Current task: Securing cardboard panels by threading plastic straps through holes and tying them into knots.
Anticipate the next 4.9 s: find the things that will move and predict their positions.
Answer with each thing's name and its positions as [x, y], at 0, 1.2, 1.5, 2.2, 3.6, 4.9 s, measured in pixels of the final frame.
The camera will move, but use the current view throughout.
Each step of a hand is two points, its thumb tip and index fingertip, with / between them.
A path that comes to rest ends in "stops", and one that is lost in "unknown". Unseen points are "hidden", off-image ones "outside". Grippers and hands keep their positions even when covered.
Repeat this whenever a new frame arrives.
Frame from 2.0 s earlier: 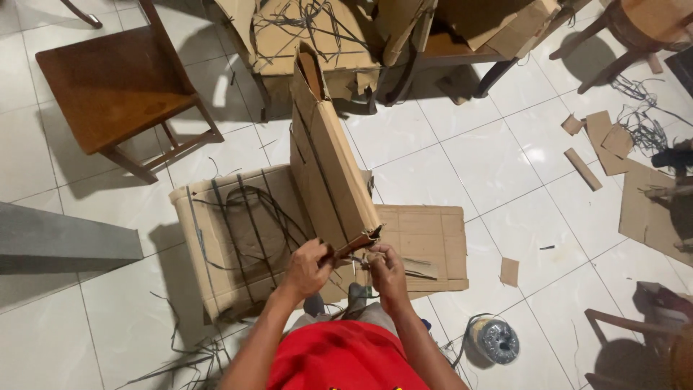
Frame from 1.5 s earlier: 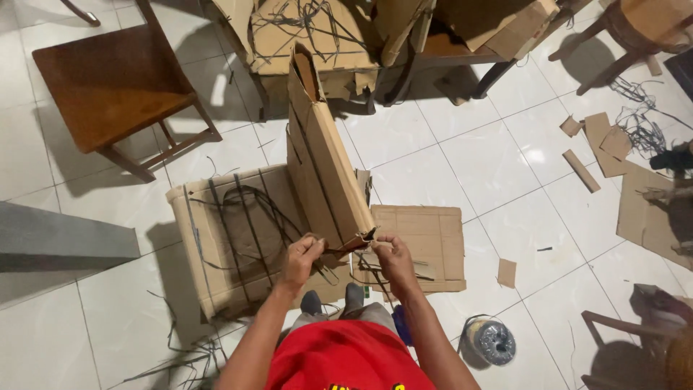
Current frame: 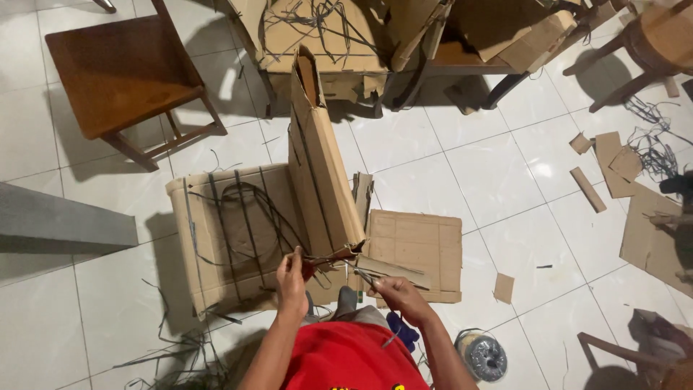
black plastic strap: [328, 261] [336, 249] [336, 249] [335, 244] [328, 243] [337, 241]
left hand: [297, 252]/[303, 259] [335, 261]/[333, 259] [332, 261]/[329, 256] [335, 256]/[328, 251] [324, 269]/[315, 259] [329, 224]/[309, 210]
right hand: [376, 283]/[371, 297] [352, 191]/[351, 196] [352, 194]/[345, 200] [349, 197]/[345, 198] [359, 196]/[349, 193] [372, 231]/[367, 230]

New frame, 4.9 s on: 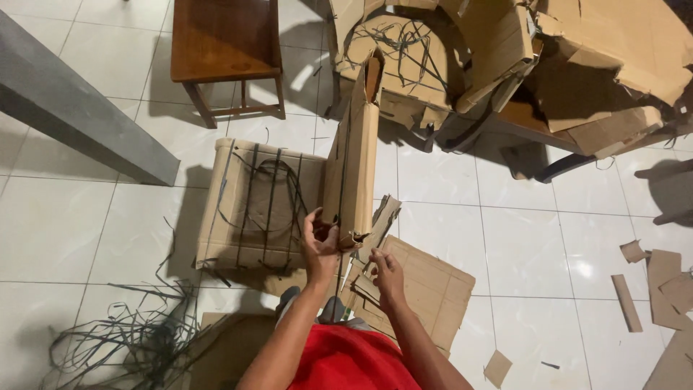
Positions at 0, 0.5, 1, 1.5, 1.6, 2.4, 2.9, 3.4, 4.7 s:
black plastic strap: [297, 195] [297, 195] [297, 195] [297, 195] [297, 195] [297, 195] [297, 195] [297, 195] [290, 239]
left hand: [339, 229]/[325, 210] [334, 235]/[329, 216] [328, 245]/[330, 235] [327, 261]/[330, 254] [327, 264]/[330, 258] [303, 287]/[303, 277] [312, 302]/[312, 294] [298, 314]/[299, 309] [314, 308]/[311, 300]
right hand: [377, 252]/[373, 251] [363, 263]/[361, 260] [347, 279]/[333, 290] [361, 239]/[363, 228] [360, 231]/[366, 222] [368, 238]/[361, 246] [361, 264]/[356, 260] [337, 273]/[340, 274] unknown

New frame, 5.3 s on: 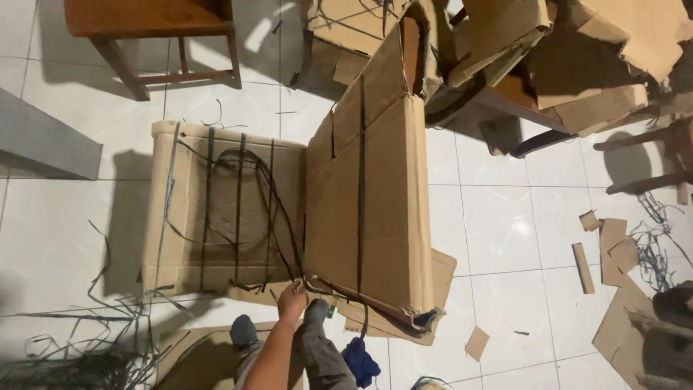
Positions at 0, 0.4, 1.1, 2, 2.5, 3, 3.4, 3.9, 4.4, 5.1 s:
black plastic strap: [280, 214] [301, 252] [353, 348] [410, 293] [401, 118] outside outside [347, 87] [339, 144] [336, 257]
left hand: [303, 286]/[302, 283] [315, 323]/[318, 311] [310, 350]/[313, 343] [208, 358]/[220, 370] [174, 292]/[195, 273] [279, 72]/[297, 59] [318, 56]/[324, 56] [333, 137]/[331, 137] [319, 190]/[323, 188] [330, 307]/[340, 306]

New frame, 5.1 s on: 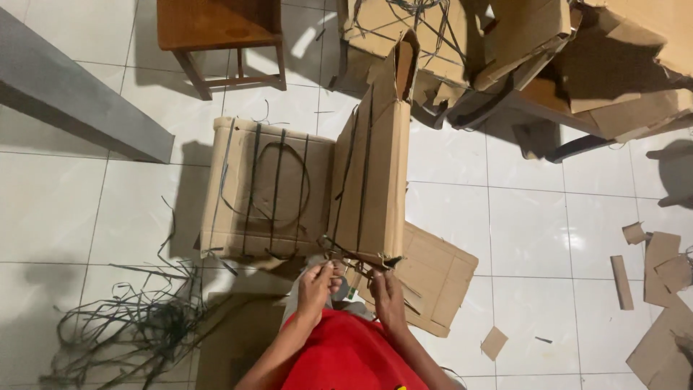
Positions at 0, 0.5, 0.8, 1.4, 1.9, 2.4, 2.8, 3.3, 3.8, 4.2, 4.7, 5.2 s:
black plastic strap: [336, 230] [343, 244] [345, 250] [346, 256] [349, 263] [350, 263] [352, 274] [354, 269] [352, 265] stops
left hand: [329, 266]/[337, 267] [338, 276]/[340, 279] [351, 270]/[353, 273] [351, 267]/[351, 263] [348, 269]/[348, 266] [351, 270]/[349, 265] [348, 277]/[352, 276] [350, 270]/[351, 272] [351, 269]/[350, 276] [338, 281]/[339, 281] [334, 275]/[337, 280] [336, 255]/[343, 260]
right hand: [379, 273]/[374, 287] [349, 285]/[349, 283] [347, 297]/[348, 291] [338, 319]/[338, 305] [347, 337]/[349, 321] [353, 278]/[353, 283] [362, 320]/[363, 322] [378, 343]/[378, 340] [348, 283]/[354, 279] [349, 275]/[351, 275] [347, 277]/[347, 276] [352, 271]/[350, 278]

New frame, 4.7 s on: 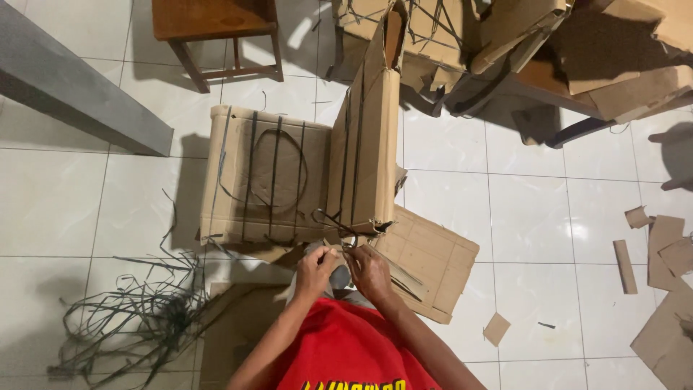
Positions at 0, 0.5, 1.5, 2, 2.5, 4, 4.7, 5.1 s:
black plastic strap: [343, 247] [348, 246] [343, 243] [347, 243] [345, 234] [347, 233] [345, 237] [343, 238]
left hand: [334, 254]/[338, 259] [337, 235]/[344, 241] [316, 242]/[319, 252] [295, 219]/[303, 233] [283, 206]/[291, 216] [339, 225]/[327, 237] [336, 248]/[338, 244] [337, 250]/[338, 247]
right hand: [347, 256]/[347, 255] [352, 249]/[351, 258] [350, 254]/[348, 256] [351, 257]/[356, 255] [374, 241]/[375, 245] [364, 254]/[357, 248] [354, 247]/[346, 236] [343, 247]/[343, 242]

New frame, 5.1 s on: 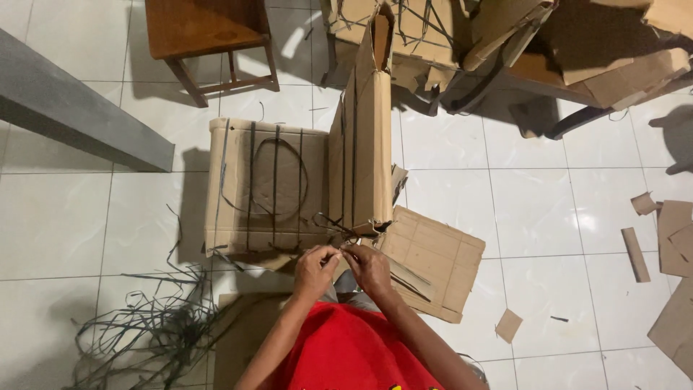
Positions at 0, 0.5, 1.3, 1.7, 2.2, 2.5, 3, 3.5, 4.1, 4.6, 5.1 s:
black plastic strap: [343, 246] [343, 246] [347, 241] [347, 242] [347, 242] [346, 241] [345, 241] [350, 243] [346, 239] [353, 252] [354, 254]
left hand: [338, 258]/[338, 255] [300, 250]/[300, 247] [343, 244]/[343, 245] [348, 247]/[347, 244] [341, 248]/[339, 250] [333, 242]/[330, 236] [323, 230]/[324, 227] [333, 222]/[334, 222] [329, 217]/[328, 219] [353, 245]/[338, 235] [354, 251]/[334, 232]
right hand: [344, 255]/[344, 250] [344, 249]/[345, 248] [352, 250]/[347, 253] [350, 248]/[349, 254] [351, 255]/[346, 254] [356, 252]/[356, 254] [364, 254]/[358, 256] [363, 260]/[357, 257] [367, 268]/[361, 260] [371, 274]/[369, 273] [375, 284]/[372, 283]

